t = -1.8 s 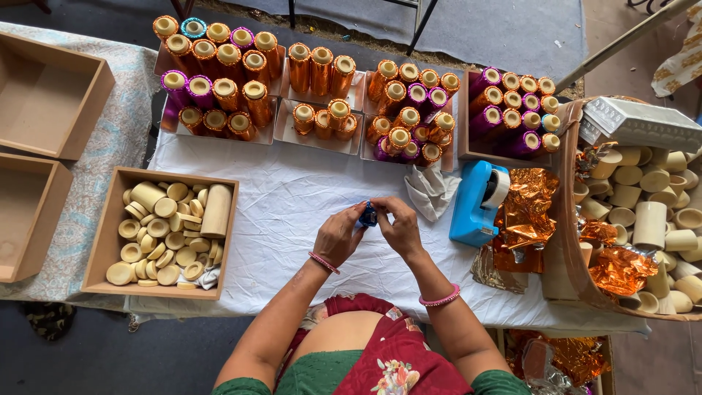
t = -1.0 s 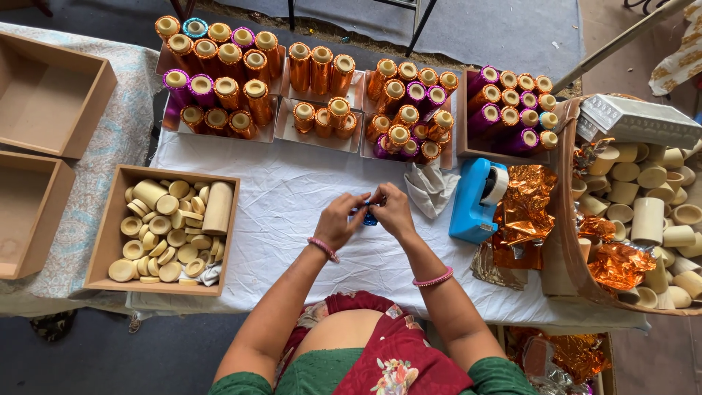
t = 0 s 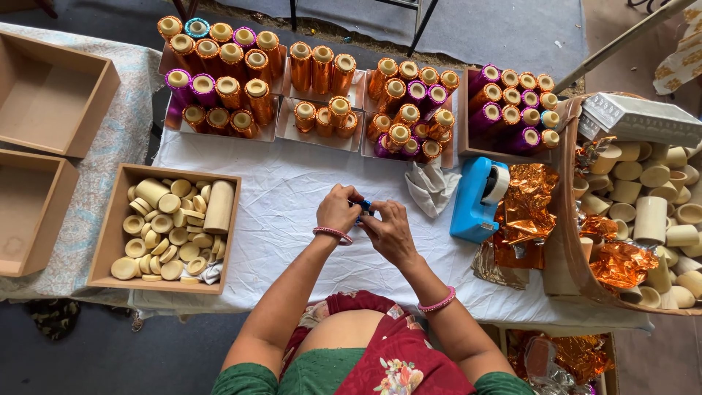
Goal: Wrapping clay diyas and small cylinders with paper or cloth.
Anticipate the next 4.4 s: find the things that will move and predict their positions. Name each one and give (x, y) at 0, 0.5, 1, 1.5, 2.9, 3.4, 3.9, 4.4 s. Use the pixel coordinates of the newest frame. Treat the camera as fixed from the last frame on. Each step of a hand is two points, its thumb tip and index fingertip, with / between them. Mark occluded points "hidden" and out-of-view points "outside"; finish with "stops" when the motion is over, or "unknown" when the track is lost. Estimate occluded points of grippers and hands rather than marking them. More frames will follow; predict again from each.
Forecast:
left hand: (356, 205)/(359, 201) (360, 206)/(360, 200) (359, 207)/(361, 201) (360, 205)/(360, 198) (201, 234)/(198, 230) (178, 259)/(164, 251) (174, 252)/(159, 249) (340, 252)/(340, 221)
right hand: (360, 226)/(364, 218) (363, 226)/(365, 218) (367, 228)/(369, 218) (362, 228)/(364, 218) (354, 230)/(363, 204) (352, 234)/(365, 205) (365, 238)/(378, 211) (343, 249)/(347, 238)

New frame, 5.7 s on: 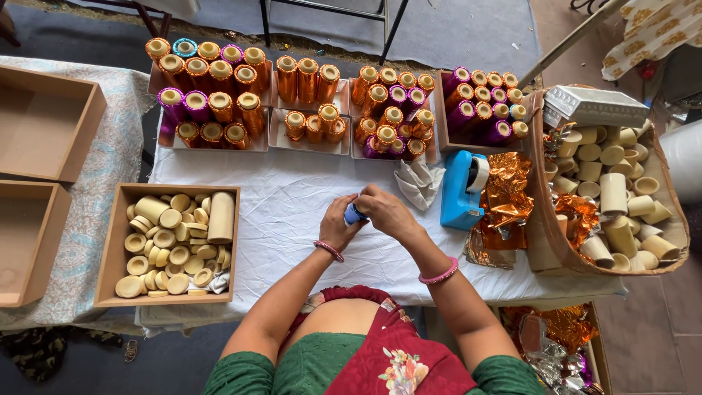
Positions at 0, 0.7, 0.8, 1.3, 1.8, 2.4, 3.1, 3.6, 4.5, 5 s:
blue foil-wrapped cylinder: (353, 214) (362, 207) (363, 206) (370, 209) (422, 150) (473, 122) (475, 128) stops
round beige cap: hidden (366, 201) (366, 203) (369, 204) (444, 144) (481, 116) (481, 123) stops
white wiping cloth: (419, 183) (419, 183) (419, 183) (419, 183) (419, 183) (419, 183) (419, 183) (419, 183) (419, 183) (361, 206)
left hand: (366, 221)/(356, 195) (363, 221)/(359, 201) (362, 223)/(359, 204) (362, 231)/(365, 201) (317, 245)/(310, 225) (308, 242)/(303, 225) (310, 235)/(302, 220) (321, 277)/(314, 251) (236, 203)/(205, 187) (228, 194)/(200, 189)
right hand: (364, 209)/(356, 203) (367, 208)/(367, 195) (369, 204)/(370, 191) (367, 220)/(371, 189) (426, 158)/(448, 128) (468, 125)/(492, 109) (381, 160)/(390, 137) (355, 275)/(341, 257) (394, 225)/(400, 203) (365, 207)/(378, 210)

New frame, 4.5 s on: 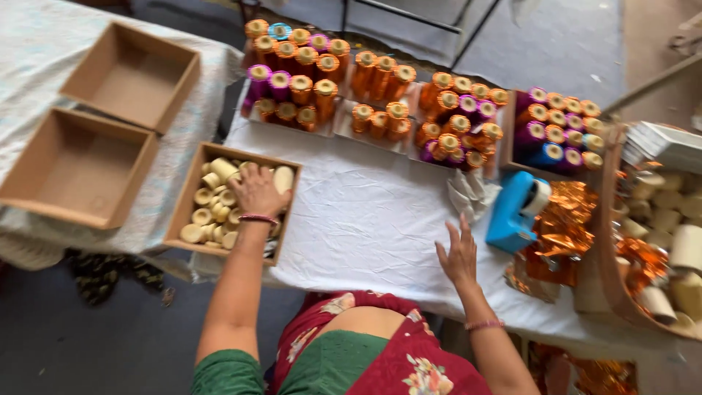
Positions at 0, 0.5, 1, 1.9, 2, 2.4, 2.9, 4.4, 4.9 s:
white wiping cloth: (469, 194) (406, 218) (403, 226) (408, 233) (407, 231) (403, 234) (377, 179) (390, 204) (406, 188)
long beige cylinder: (282, 181) (282, 181) (282, 181) (282, 189) (281, 191) (319, 191) (364, 191) (377, 218) (391, 217)
left hand: (290, 192)/(266, 171) (284, 182)/(261, 173) (280, 182)/(265, 177) (294, 187)/(267, 178) (294, 188)/(267, 175) (297, 191)/(275, 181) (352, 174)/(371, 180) (374, 196)/(387, 200) (395, 226)/(390, 209)
right hand: (437, 244)/(448, 223) (410, 220)/(423, 225) (408, 237)/(407, 228) (409, 241)/(403, 234) (409, 240)/(404, 233) (409, 237)/(403, 233) (366, 220)/(365, 197) (377, 237)/(380, 211) (407, 212)/(402, 202)

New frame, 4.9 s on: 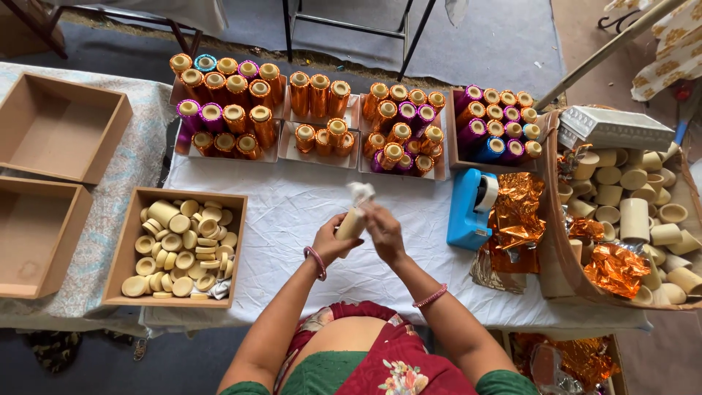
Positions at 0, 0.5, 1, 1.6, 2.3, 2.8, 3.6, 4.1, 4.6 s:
white wiping cloth: (361, 194) (342, 213) (360, 201) (353, 213) (350, 201) (348, 214) (341, 213) (352, 190) (342, 196)
long beige cylinder: (351, 225) (336, 224) (348, 222) (348, 223) (351, 227) (335, 209) (338, 219) (347, 230) (335, 219)
left hand: (359, 233)/(353, 217) (343, 227)/(340, 209) (343, 232)/(348, 212) (346, 234)/(349, 214) (346, 236)/(351, 220) (343, 211)/(328, 189) (326, 201)/(349, 202) (339, 212)/(351, 211) (333, 208)/(347, 202)
right hand: (367, 217)/(362, 208) (343, 240)/(340, 232) (359, 224)/(352, 209) (356, 235)/(346, 226) (355, 222)/(345, 211) (354, 230)/(348, 220) (335, 243)/(329, 227) (353, 196)/(355, 186) (341, 220)/(345, 194)

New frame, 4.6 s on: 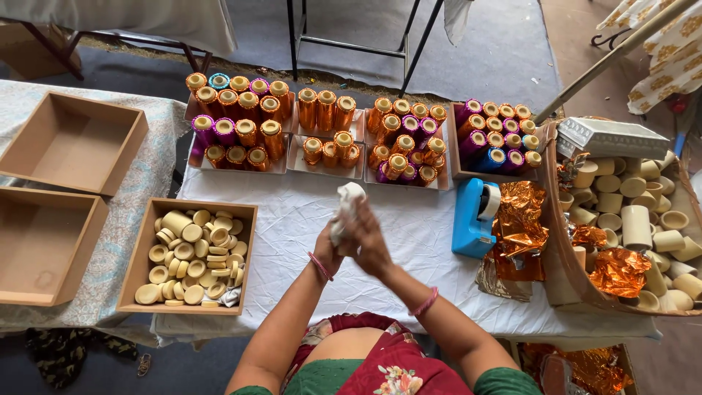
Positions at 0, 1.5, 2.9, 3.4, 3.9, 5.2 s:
white wiping cloth: (348, 205) (349, 220) (334, 229) (345, 221) (338, 262) (350, 218)
left hand: (338, 218)/(351, 212) (335, 212)/(346, 210) (313, 214)/(337, 219) (324, 221)/(341, 216) (323, 219)/(344, 222) (355, 238)/(343, 212)
right hand: (346, 229)/(350, 204) (359, 223)/(362, 215) (336, 251)/(332, 233) (342, 249)/(337, 239) (349, 249)/(343, 239) (349, 228)/(347, 218)

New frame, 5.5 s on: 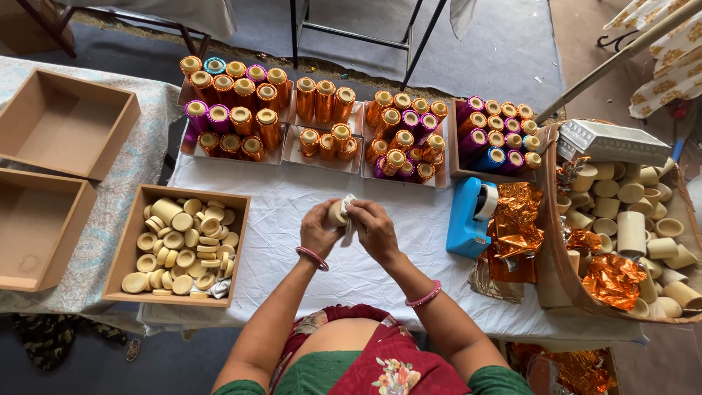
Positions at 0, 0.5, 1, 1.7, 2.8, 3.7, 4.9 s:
white wiping cloth: (348, 216) (351, 218) (350, 234) (366, 193) (368, 230) (368, 218) (346, 215)
long beige cylinder: (337, 214) (342, 220) (331, 210) (349, 223) (351, 214) (347, 219) (335, 236)
left hand: (347, 227)/(337, 201) (352, 231)/(342, 205) (334, 203)/(330, 186) (324, 199)/(353, 189) (358, 227)/(336, 206) (333, 212)/(332, 212) (325, 223)/(331, 243)
right hand: (351, 221)/(347, 211) (353, 221)/(351, 210) (354, 230)/(348, 216) (348, 217)/(364, 188) (369, 212)/(364, 207) (360, 206)/(355, 211) (339, 239)/(346, 207)

